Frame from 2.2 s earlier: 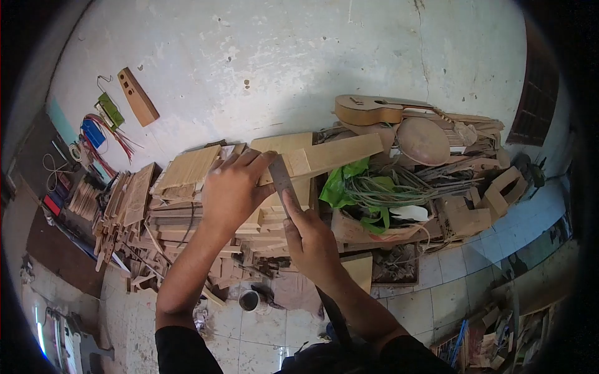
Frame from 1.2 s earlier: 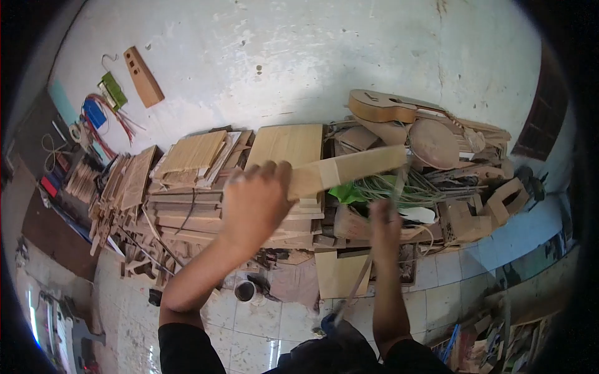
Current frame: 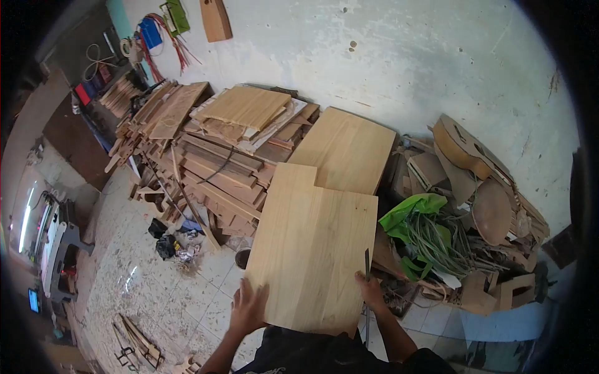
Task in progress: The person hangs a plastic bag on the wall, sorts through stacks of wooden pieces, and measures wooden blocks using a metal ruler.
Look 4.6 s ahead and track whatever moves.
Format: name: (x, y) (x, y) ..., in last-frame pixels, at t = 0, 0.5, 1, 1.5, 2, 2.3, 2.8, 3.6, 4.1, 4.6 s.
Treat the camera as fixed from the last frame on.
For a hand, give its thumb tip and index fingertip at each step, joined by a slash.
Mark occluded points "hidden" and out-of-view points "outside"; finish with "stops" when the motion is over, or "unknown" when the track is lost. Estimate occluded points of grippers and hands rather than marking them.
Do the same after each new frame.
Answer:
metal ruler: (368, 297) (368, 292) (380, 309) (377, 322) (354, 310) (352, 310) (356, 295) (363, 321) (353, 250) (357, 266)
notched wooden board with darker stripe: (314, 252) (317, 244) (333, 290) (324, 305) (324, 303) (332, 300) (343, 280) (332, 285) stops
notched pale wooden board: (344, 154) (344, 154) (344, 154) (344, 154) (344, 154) (344, 154) (344, 154) (330, 162) (331, 159) (328, 175)
left hand: (263, 309)/(257, 284) (279, 199)/(280, 207) (305, 270)/(295, 259) (343, 314)/(338, 298) (303, 302)/(296, 291) (219, 311)/(215, 313) (233, 332)/(230, 334) (284, 188)/(272, 188) (282, 184)/(281, 178) (267, 216)/(270, 211)
right hand: (357, 275)/(357, 278) (354, 269)/(362, 270) (364, 311)/(367, 304) (355, 323)/(367, 303) (329, 310)/(332, 300) (330, 301)/(334, 296) (338, 279)/(340, 275) (357, 305)/(365, 306) (364, 195)/(371, 200) (357, 237)/(364, 237)

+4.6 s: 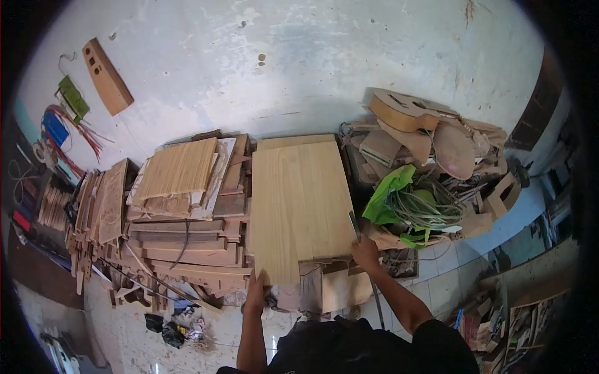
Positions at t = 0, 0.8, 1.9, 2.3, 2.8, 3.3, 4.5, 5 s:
metal ruler: (369, 268) (353, 288) (354, 285) (366, 294) (353, 295) (337, 284) stops
notched pale wooden board: (301, 206) (279, 197) (330, 223) (320, 206) (312, 207) (313, 219) (321, 235) (321, 233)
left hand: (262, 272)/(260, 265) (232, 236)/(214, 232) (290, 289)/(289, 247) (290, 264)/(281, 228) (279, 265)/(269, 226) (277, 273)/(263, 233) (282, 285)/(277, 244) (284, 285)/(279, 246)
right hand: (354, 244)/(359, 240) (322, 280)/(330, 274) (327, 264)/(320, 233) (329, 268)/(318, 234) (308, 268)/(296, 236) (306, 275)/(305, 254) (311, 287)/(307, 265) (311, 289)/(307, 266)

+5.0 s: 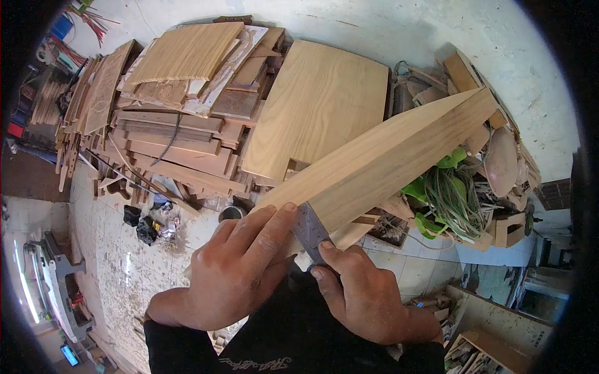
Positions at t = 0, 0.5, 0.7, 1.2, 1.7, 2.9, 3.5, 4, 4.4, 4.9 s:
metal ruler: (356, 297) (360, 293) (405, 267) (415, 275) (406, 290) (403, 294) (353, 270) (340, 265) (352, 266) (294, 210)
notched pale wooden board: (346, 185) (350, 181) (344, 178) (357, 208) (355, 217) (362, 225) (303, 177) (300, 165) (300, 164) (302, 169)
left hand: (277, 262)/(291, 206) (282, 260)/(293, 198) (288, 254)/(288, 191) (316, 295)/(337, 259) (315, 309)/(337, 279) (294, 234)/(300, 223) (238, 186)/(241, 180) (234, 167)/(239, 172) (234, 167)/(230, 168) (268, 161)/(266, 160)
right hand: (315, 280)/(322, 248) (323, 281)/(342, 232) (363, 244)/(406, 178) (398, 268)/(450, 221) (387, 282)/(444, 246) (392, 293)/(432, 262) (332, 243)/(371, 214) (317, 236)/(354, 212) (329, 236)/(352, 216) (302, 252)/(320, 228)

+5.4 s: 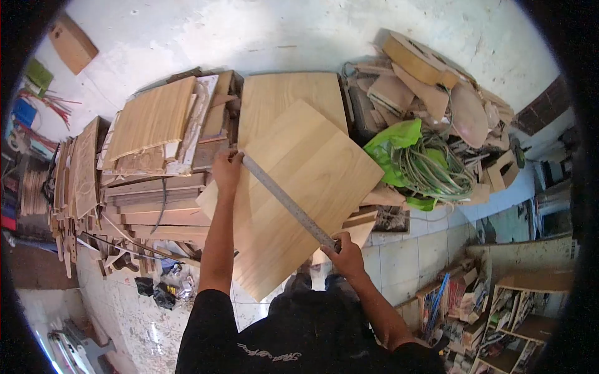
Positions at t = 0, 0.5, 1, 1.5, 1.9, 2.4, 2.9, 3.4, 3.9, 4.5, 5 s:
metal ruler: (292, 206) (295, 207) (296, 208) (297, 209) (294, 211) (326, 174) (352, 190) (341, 164) (441, 150) (362, 229) (352, 237)
notched pale wooden board: (288, 194) (288, 194) (288, 194) (288, 194) (288, 194) (288, 197) (279, 179) (283, 118) (286, 134) (302, 162) (299, 166)
left hand: (241, 155)/(234, 152) (244, 154)/(239, 153) (244, 154)/(240, 151) (245, 153)/(241, 152) (236, 161)/(229, 162) (225, 186)/(213, 193) (214, 178)/(191, 182) (199, 154)/(151, 137) (209, 180)/(169, 175) (301, 210)/(296, 154) (298, 205)/(297, 156)
right hand: (324, 249)/(336, 240) (330, 248)/(335, 237) (330, 248)/(336, 236) (330, 248)/(336, 236) (327, 252)/(338, 242) (324, 235)/(335, 240) (327, 222)/(328, 218) (309, 162)/(303, 168) (394, 244)/(401, 244) (396, 316)/(398, 306) (385, 326)/(389, 317)

